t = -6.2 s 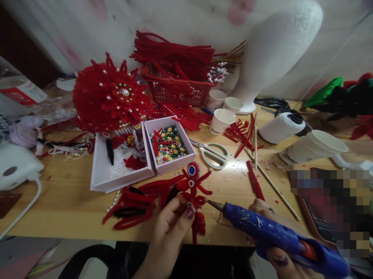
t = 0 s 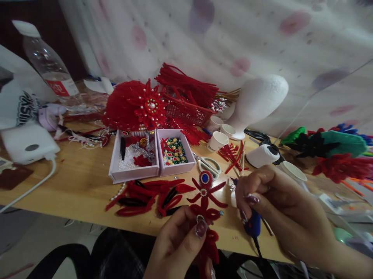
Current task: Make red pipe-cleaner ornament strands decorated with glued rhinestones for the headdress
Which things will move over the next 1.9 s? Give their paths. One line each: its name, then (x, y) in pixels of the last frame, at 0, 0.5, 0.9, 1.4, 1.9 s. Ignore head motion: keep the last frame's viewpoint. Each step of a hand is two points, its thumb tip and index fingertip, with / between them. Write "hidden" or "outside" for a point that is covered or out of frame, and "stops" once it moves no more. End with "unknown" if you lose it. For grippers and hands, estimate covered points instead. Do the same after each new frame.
red pipe-cleaner ornament strand with rhinestones: (205, 213) (166, 187) (176, 189) (191, 192) (199, 190)
left hand: (210, 220)/(207, 227) (176, 192)/(169, 202) (185, 199)/(177, 203) (197, 196)/(189, 199) (207, 189)/(199, 198)

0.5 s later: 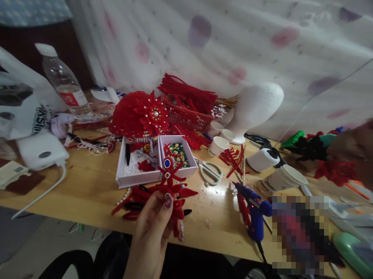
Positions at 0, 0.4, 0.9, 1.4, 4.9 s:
red pipe-cleaner ornament strand with rhinestones: (171, 190) (180, 192) (193, 196) (201, 193) (207, 202)
left hand: (180, 195)/(173, 205) (188, 201)/(181, 206) (200, 199)/(192, 203) (209, 193)/(202, 201) (203, 210)/(208, 202)

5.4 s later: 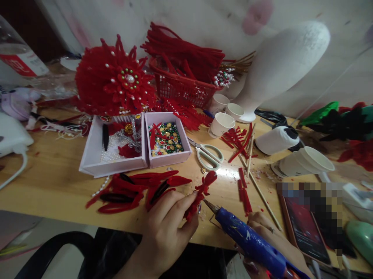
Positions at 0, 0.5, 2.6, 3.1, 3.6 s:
blue hot glue gun: hidden (257, 247) (263, 200) stops

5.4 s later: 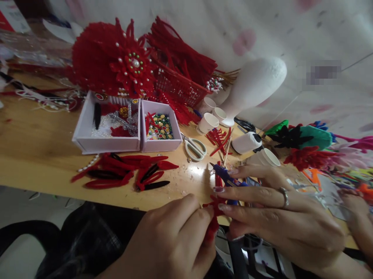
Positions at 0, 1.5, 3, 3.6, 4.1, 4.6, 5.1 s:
red pipe-cleaner ornament strand with rhinestones: (213, 213) (212, 217) (208, 215) (181, 168) (187, 167) (191, 166) (198, 170)
left hand: (204, 226)/(213, 218) (199, 220)/(201, 221) (204, 221)/(202, 220) (184, 174)/(175, 171) (193, 174)/(181, 172) (198, 172)/(188, 172) (204, 176)/(193, 175)

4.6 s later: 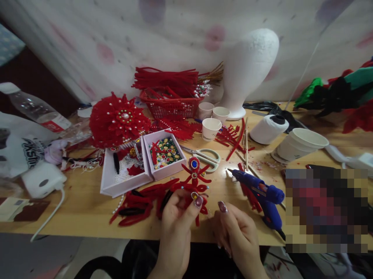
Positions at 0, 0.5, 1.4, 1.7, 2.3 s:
red pipe-cleaner ornament strand with rhinestones: (195, 188) (204, 188) (207, 185) (208, 184) (206, 187)
left hand: (201, 194)/(195, 194) (209, 196)/(202, 195) (193, 209)/(191, 184) (190, 209)/(190, 185) (177, 192)/(168, 168)
right hand: (221, 204)/(224, 236) (207, 212)/(206, 200) (212, 205)/(212, 200) (213, 207)/(211, 202) (213, 206)/(210, 203)

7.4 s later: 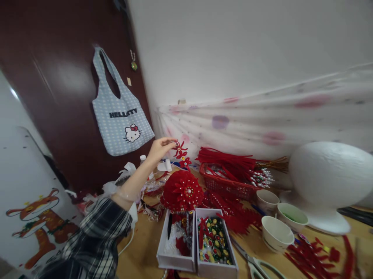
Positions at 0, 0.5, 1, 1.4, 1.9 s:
red pipe-cleaner ornament strand with rhinestones: (182, 155) outside (220, 274) (222, 261) (217, 261)
left hand: (178, 141)/(178, 140) (214, 246)/(216, 235) (211, 235)/(213, 226) (194, 250)/(195, 248) (199, 268)/(202, 237)

